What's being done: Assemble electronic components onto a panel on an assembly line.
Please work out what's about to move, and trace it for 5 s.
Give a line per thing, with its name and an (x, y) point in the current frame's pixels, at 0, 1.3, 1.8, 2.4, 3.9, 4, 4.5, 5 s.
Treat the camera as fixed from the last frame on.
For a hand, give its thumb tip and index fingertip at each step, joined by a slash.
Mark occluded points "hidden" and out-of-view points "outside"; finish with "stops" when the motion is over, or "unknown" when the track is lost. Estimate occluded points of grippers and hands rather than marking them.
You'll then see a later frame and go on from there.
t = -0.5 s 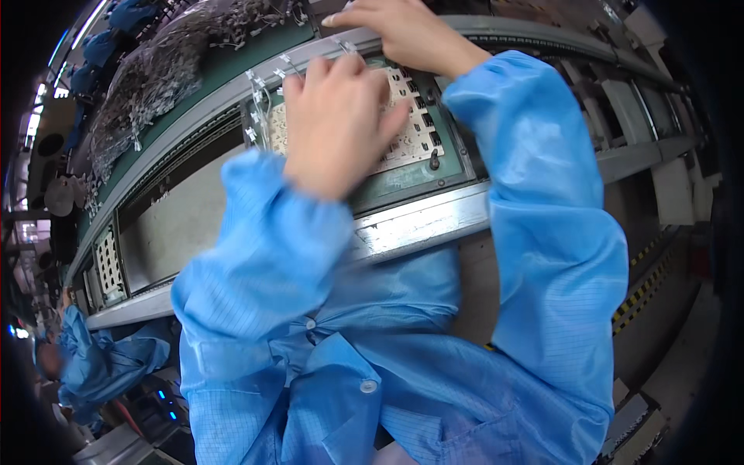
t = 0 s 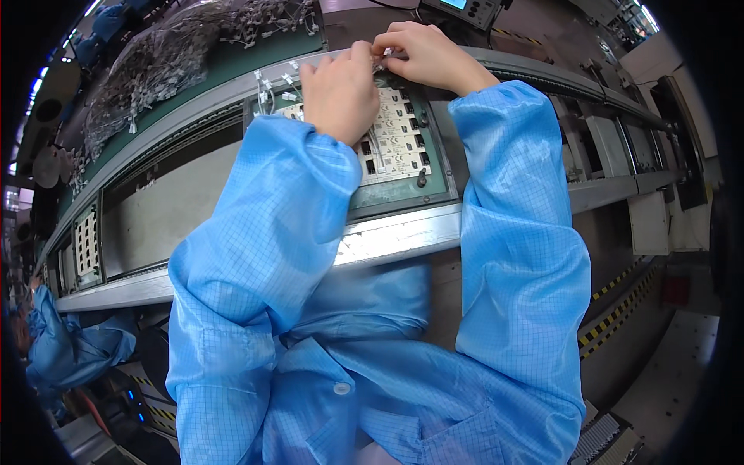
grey wire bunch with white connectors: (381, 63) (374, 125) (375, 128) (360, 127) (361, 114) (352, 115) (312, 122) (312, 122)
left hand: (363, 82)/(364, 60) (374, 84)/(388, 67) (372, 83)/(394, 74) (365, 66)/(357, 34) (352, 70)/(374, 52) (349, 76)/(368, 60) (291, 74)/(283, 63) (282, 87)/(268, 92)
right hand: (387, 59)/(378, 50) (405, 66)/(408, 56) (417, 66)/(416, 60) (377, 73)/(387, 67) (378, 74)/(382, 57) (371, 72)/(369, 53) (428, 53)/(423, 40) (330, 57)/(337, 48)

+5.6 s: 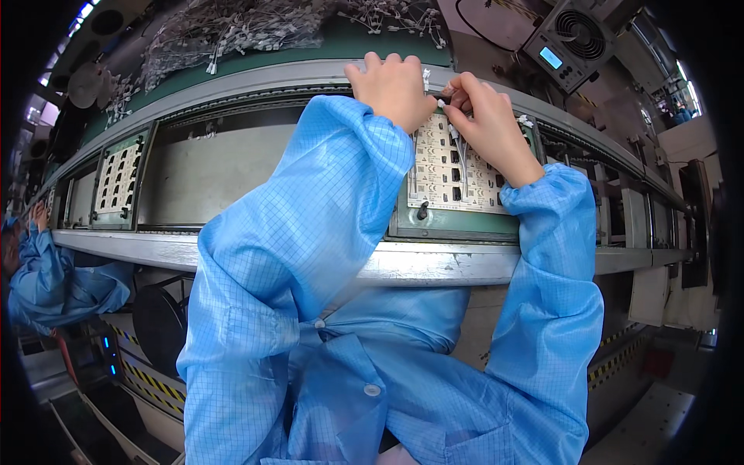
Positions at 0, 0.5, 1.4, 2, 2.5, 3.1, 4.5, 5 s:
grey wire bunch with white connectors: (416, 130) (414, 134) (416, 135) (420, 142) (420, 142) (418, 132) (427, 149) (430, 147)
left hand: (422, 98)/(408, 77) (426, 82)/(432, 72) (430, 85)/(439, 63) (424, 102)/(442, 92) (426, 93)/(439, 89) (411, 90)/(429, 88) (427, 106)/(430, 105) (437, 106)/(439, 97)
right hand: (449, 106)/(453, 93) (453, 104)/(446, 86) (461, 103)/(455, 89) (467, 107)/(458, 89) (455, 103)/(460, 91) (467, 95)/(465, 85) (467, 112)/(476, 108) (482, 84)/(481, 72)

